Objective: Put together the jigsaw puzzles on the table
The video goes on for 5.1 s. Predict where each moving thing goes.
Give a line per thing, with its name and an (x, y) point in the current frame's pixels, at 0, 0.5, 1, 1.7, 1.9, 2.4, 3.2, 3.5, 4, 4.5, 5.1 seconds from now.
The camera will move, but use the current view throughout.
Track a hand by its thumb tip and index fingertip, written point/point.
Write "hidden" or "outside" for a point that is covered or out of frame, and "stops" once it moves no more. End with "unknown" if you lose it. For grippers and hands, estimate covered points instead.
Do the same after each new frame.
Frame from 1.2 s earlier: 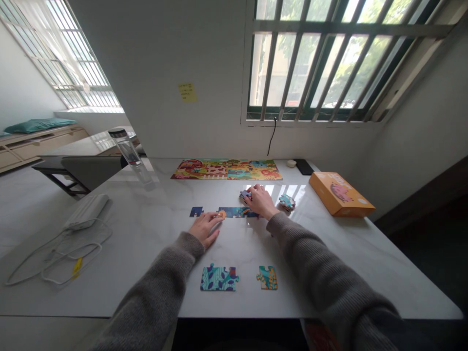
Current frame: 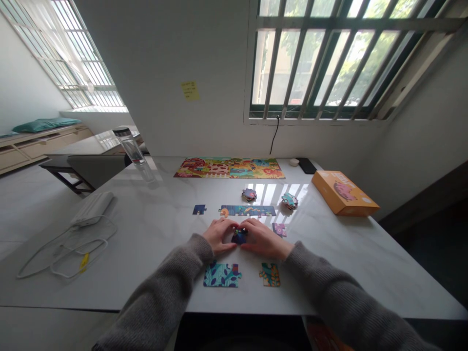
dark blue edge puzzle piece: (239, 236) (244, 237) (244, 232) (240, 231) (231, 220) (213, 211) stops
left hand: (235, 244)/(238, 227) (242, 244)/(242, 238) (239, 231)/(238, 221) (237, 238)/(243, 227) (226, 225)/(230, 218) (210, 216)/(215, 212) (211, 216)/(218, 212) (215, 218)/(221, 212) (215, 218)/(220, 214) (196, 214)/(201, 206) (201, 212)/(206, 204)
right hand: (242, 247)/(237, 232) (243, 235)/(237, 223) (243, 228)/(248, 227) (243, 229)/(248, 232) (245, 227)/(243, 224) (257, 222)/(251, 216) stops

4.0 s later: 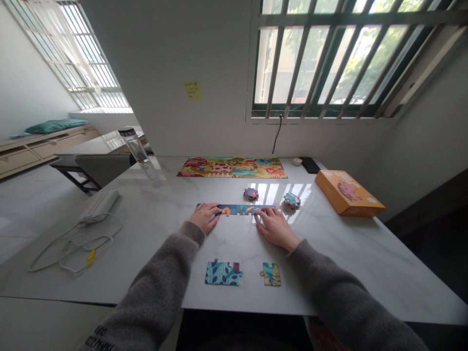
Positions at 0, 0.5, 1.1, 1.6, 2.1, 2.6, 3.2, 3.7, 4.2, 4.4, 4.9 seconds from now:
pink puzzle piece: (282, 228) (282, 228) (282, 228) (282, 228) (282, 228) (282, 228) (279, 228) (277, 233) (253, 233) (249, 232) (249, 236)
left hand: (217, 217)/(222, 213) (199, 213)/(203, 205) (203, 211)/(208, 203) (205, 210)/(211, 208) (208, 214)/(213, 211) (211, 215)/(217, 212) (215, 217)/(221, 215) (226, 221)/(232, 219) (249, 227)/(247, 227) stops
right hand: (259, 224)/(255, 213) (259, 224)/(255, 213) (259, 224)/(255, 214) (259, 224)/(255, 213) (258, 224)/(255, 214) (287, 219)/(282, 216) (280, 229)/(278, 225) (274, 234)/(277, 228) (254, 229)/(260, 230) (251, 235)/(251, 224) (253, 244)/(245, 234)

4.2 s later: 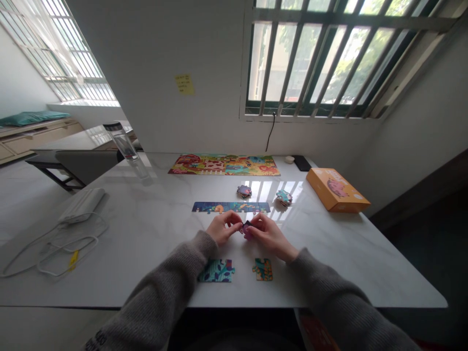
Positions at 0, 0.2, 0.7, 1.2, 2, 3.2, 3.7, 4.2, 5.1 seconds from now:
pink puzzle piece: (246, 230) (242, 228) (242, 233) (269, 217) stops
yellow and teal puzzle piece: (263, 269) (263, 269) (263, 269) (263, 269) (263, 269) (263, 269) (263, 269) (263, 268) (253, 250)
left hand: (242, 224)/(240, 224) (240, 221)/(239, 220) (239, 223)/(239, 222) (236, 225)/(241, 220) (257, 218)/(264, 212) (258, 220)/(265, 214) (253, 222)/(258, 217) (241, 220)/(243, 221) (234, 214)/(237, 214)
right hand: (247, 226)/(253, 227) (244, 232)/(244, 221) (245, 241)/(238, 231) (272, 222)/(268, 218) (270, 221)/(265, 217) (270, 220)/(266, 218) (273, 225)/(269, 222) (263, 283)/(260, 259) (247, 193)/(246, 190)

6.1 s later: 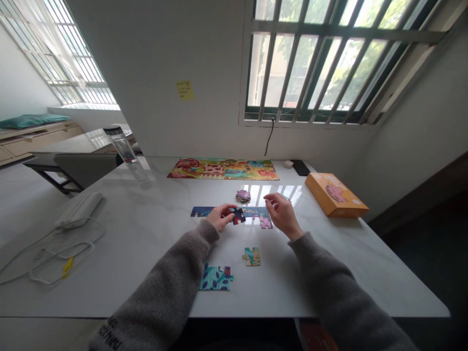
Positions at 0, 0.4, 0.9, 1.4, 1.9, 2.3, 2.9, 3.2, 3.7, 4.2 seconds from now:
navy puzzle piece with small red patch: (238, 215) (242, 227) stops
purple puzzle piece: (243, 195) (243, 195) (243, 195) (243, 194) (239, 216) (243, 218) (247, 220) (264, 216) (270, 235) (269, 235)
left hand: (237, 216)/(237, 208) (238, 226)/(239, 223) (235, 224)/(236, 221) (234, 220)/(237, 217) (234, 208)/(234, 208) (243, 218)/(236, 221) (248, 224)/(238, 223) (245, 218)/(242, 223) (253, 230)/(259, 229) (262, 231)/(267, 231)
right hand: (266, 201)/(263, 201) (268, 206)/(263, 205) (250, 201)/(246, 198) (243, 197)/(246, 193) (245, 223)/(243, 214) (250, 221)/(243, 212) (248, 227)/(242, 214) (267, 223)/(262, 210) (275, 239)/(269, 232) (274, 240)/(268, 234)

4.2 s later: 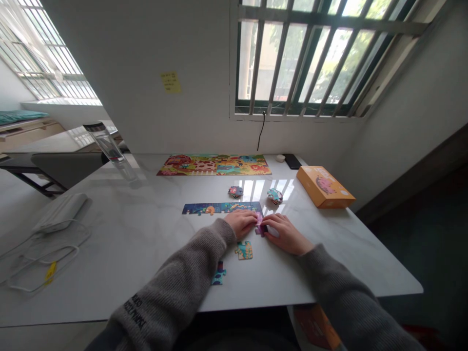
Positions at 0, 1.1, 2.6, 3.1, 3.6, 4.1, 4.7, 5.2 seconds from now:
red and navy puzzle piece: (235, 190) (235, 190) (235, 190) (241, 204) (240, 208) (239, 210) (238, 227) (236, 230)
left hand: (254, 225)/(259, 225) (251, 228)/(259, 225) (227, 210)/(228, 208) (240, 204)/(237, 201) (240, 208)/(239, 206) (238, 209)/(239, 208) (227, 228)/(229, 219) (225, 228)/(223, 219)
right hand: (265, 233)/(260, 228) (268, 232)/(264, 224) (238, 197)/(237, 189) (245, 213)/(244, 203) (245, 217)/(241, 210) (244, 219)/(240, 211) (243, 235)/(239, 228) (240, 239)/(236, 229)

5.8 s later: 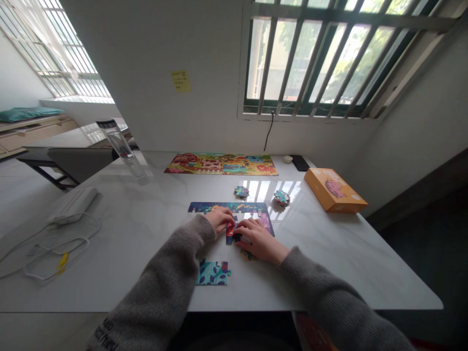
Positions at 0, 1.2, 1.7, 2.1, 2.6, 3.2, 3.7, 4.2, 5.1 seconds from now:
teal and green puzzle piece: (241, 191) (241, 191) (241, 192) (235, 206) (238, 217) (242, 212) (245, 215) (257, 227) (274, 247)
left hand: (227, 224)/(234, 228) (228, 217)/(234, 218) (229, 217)/(234, 218) (230, 206)/(231, 202) (238, 213)/(234, 212) (243, 213)/(234, 213) (239, 222)/(242, 212) (247, 232)/(252, 218) (262, 237)/(268, 237)
right hand: (236, 244)/(230, 235) (246, 197)/(243, 190) (244, 196)/(241, 190) (244, 213)/(235, 204) (247, 223)/(236, 212) (246, 221)/(242, 208) (250, 221)/(245, 214) (259, 230)/(255, 224) (276, 250)/(272, 243)

